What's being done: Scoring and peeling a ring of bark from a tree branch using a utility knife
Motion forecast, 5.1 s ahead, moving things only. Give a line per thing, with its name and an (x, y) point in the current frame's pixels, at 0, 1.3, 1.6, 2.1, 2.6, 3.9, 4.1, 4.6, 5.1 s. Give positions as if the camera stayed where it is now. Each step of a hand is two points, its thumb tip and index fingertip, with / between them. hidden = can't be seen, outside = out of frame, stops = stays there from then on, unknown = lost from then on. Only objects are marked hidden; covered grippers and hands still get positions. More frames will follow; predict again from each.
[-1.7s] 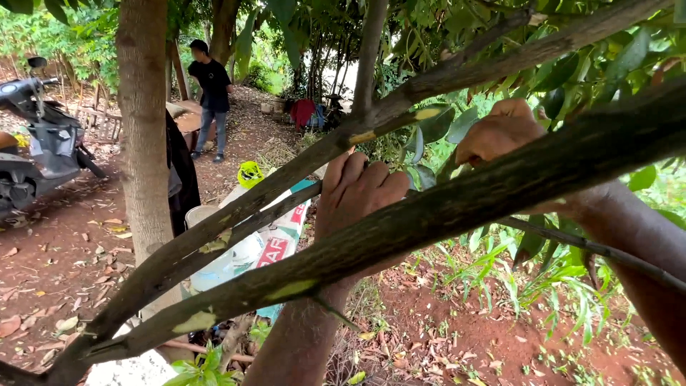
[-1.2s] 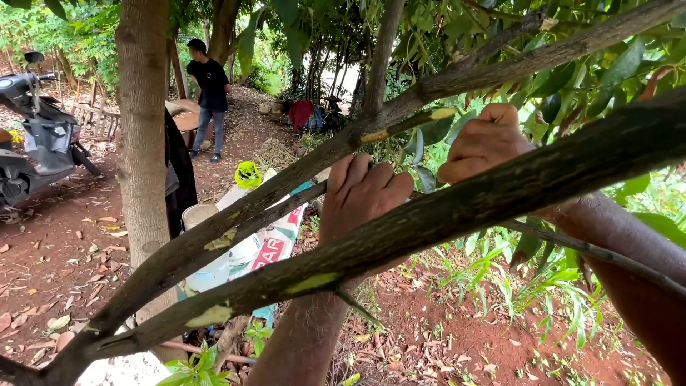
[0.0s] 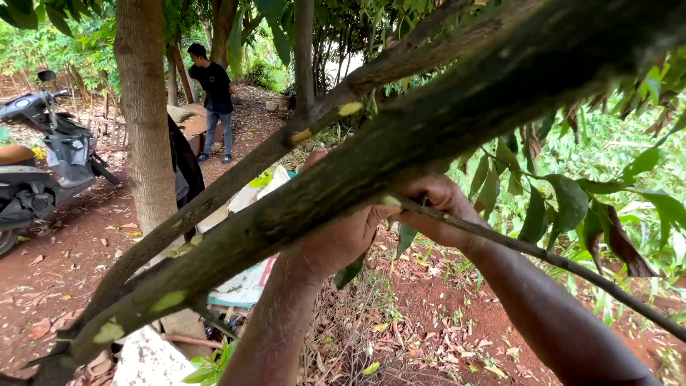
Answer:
orange and black utility knife: hidden (423, 325) (409, 297) (359, 249) (351, 228) (382, 209) (382, 206) (372, 200) (338, 235)
left hand: (391, 197)/(375, 199) (392, 180)/(375, 169) (378, 176)/(380, 150) (365, 165)/(363, 150) (369, 175)/(372, 146) (390, 202)/(373, 163) (383, 202)/(371, 163) (363, 191)/(364, 156) (366, 194)/(362, 155)
right hand: (398, 215)/(400, 204) (420, 278)/(402, 270) (419, 258)/(405, 240) (371, 222)/(389, 177) (387, 192)/(379, 169) (376, 195)/(388, 168) (377, 197)/(385, 171) (361, 190)/(372, 162) (343, 193)/(367, 151)

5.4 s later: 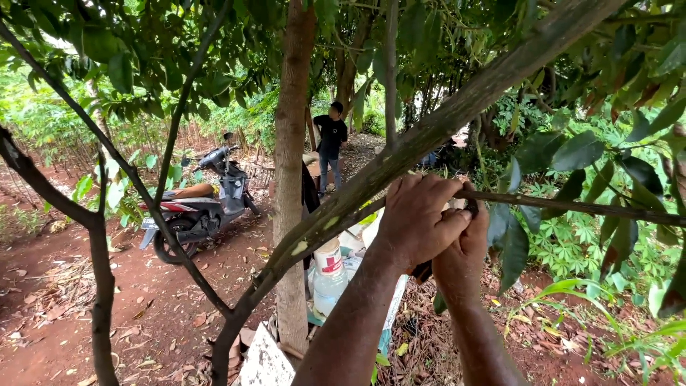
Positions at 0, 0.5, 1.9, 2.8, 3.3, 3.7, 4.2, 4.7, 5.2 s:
orange and black utility knife: (442, 244) (464, 253) (436, 251) (441, 255) (443, 255) (458, 262) (472, 269) (467, 263) (472, 266)
left hand: (467, 216)/(463, 187) (479, 214)/(470, 194) (469, 203)/(462, 188) (470, 207)/(463, 191) (470, 205)/(462, 192) (476, 208)/(463, 195) (489, 214)/(469, 194) (492, 239)/(473, 199) (497, 241)/(478, 200)
right hand: (457, 209)/(466, 184) (475, 213)/(463, 208) (440, 211)/(474, 180) (443, 215)/(483, 184) (447, 214)/(472, 184) (462, 213)/(453, 223) (468, 222)/(459, 200) (479, 228)/(490, 202) (485, 230)/(476, 209)

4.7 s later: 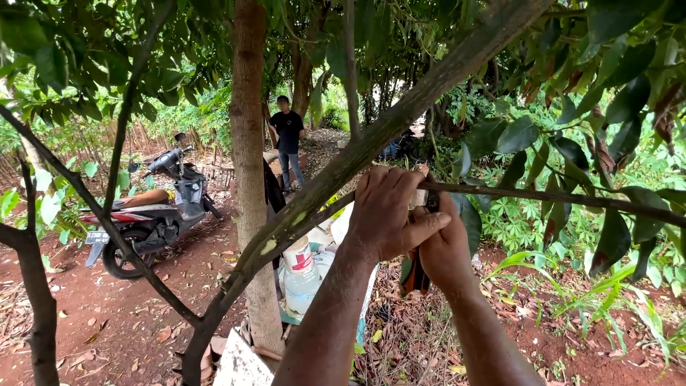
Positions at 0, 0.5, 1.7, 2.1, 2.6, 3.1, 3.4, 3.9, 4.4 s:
orange and black utility knife: (423, 244) (428, 246) (418, 248) (422, 247) (438, 257) (435, 254) (434, 255) (455, 258) hidden
left hand: (442, 219)/(424, 183) (447, 220)/(429, 183) (434, 208)/(426, 171) (427, 199)/(423, 169) (435, 203)/(414, 162) (428, 195)/(429, 172) stops
right hand: (432, 210)/(441, 185) (437, 212)/(429, 193) (432, 208)/(435, 192) (432, 204)/(424, 209) (439, 209)/(422, 203) (432, 213)/(425, 211) (433, 220)/(426, 206) (454, 234)/(443, 208) (480, 247)/(481, 197)

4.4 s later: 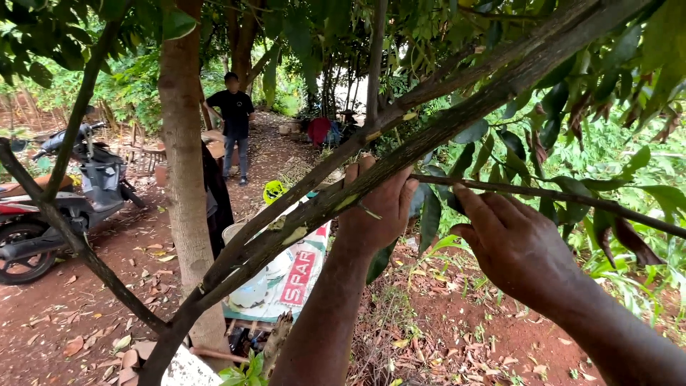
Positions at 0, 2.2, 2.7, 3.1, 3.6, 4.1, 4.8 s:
orange and black utility knife: hidden hidden (461, 247) (462, 238) (461, 238) (458, 230) (434, 198)
left hand: (411, 180)/(410, 164) (405, 173)/(395, 156) (408, 177)/(404, 162) (421, 197)/(405, 154) (422, 199)/(405, 154) (423, 190)/(403, 154) (419, 183)/(396, 159)

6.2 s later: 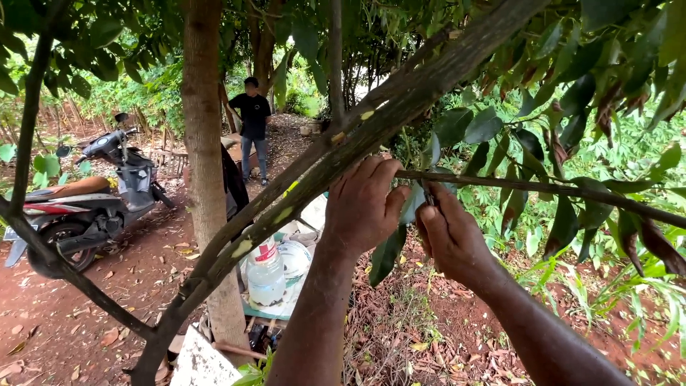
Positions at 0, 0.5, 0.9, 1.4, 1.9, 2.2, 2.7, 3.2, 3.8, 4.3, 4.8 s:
orange and black utility knife: (432, 204) (432, 204) (430, 206) (425, 201) (413, 198) (414, 213) (418, 211) (460, 301) (447, 326) (426, 232) (414, 210)
left hand: (408, 184)/(402, 164) (427, 196)/(405, 170) (429, 192)/(402, 178) (421, 190)/(400, 167) (409, 202)/(404, 164) (394, 199)/(404, 161) (402, 186)/(400, 155) (413, 179)/(401, 168) (399, 179)/(394, 178) (393, 186)/(396, 181) (392, 179)/(397, 165)
right hand: (429, 211)/(422, 179) (425, 207)/(421, 187) (424, 205)/(418, 208) (420, 205)/(410, 186) (409, 206)/(415, 199) (406, 217)/(408, 190) (413, 215)/(410, 187) (448, 290)/(441, 270) (436, 322)/(424, 308) (418, 239)/(412, 209) (399, 212)/(403, 184)

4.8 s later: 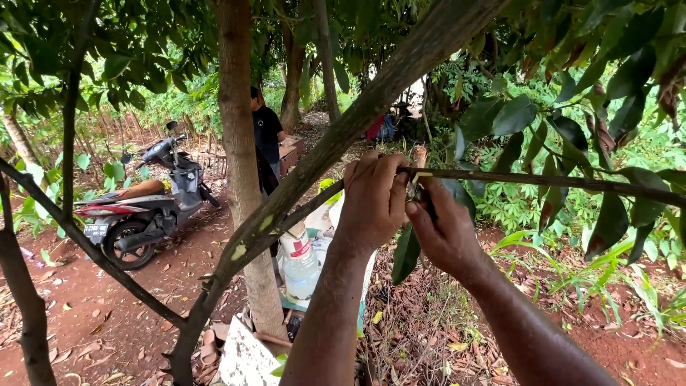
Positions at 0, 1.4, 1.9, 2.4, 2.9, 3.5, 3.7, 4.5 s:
orange and black utility knife: (427, 206) (428, 206) (437, 250) (436, 242) (430, 239) (428, 236) stops
left hand: (400, 175)/(406, 162) (412, 177)/(412, 174) (409, 169)/(411, 163) (410, 174)/(412, 166) (393, 178)/(409, 162) (398, 174)/(403, 158) (404, 175)/(398, 163) (406, 176)/(397, 166)
right hand: (411, 209)/(416, 180) (416, 208)/(415, 199) (432, 230)/(420, 205) (437, 203)/(420, 183) (436, 197)/(419, 180) (435, 191)/(418, 175) (437, 189)/(415, 175) (434, 184)/(408, 181)

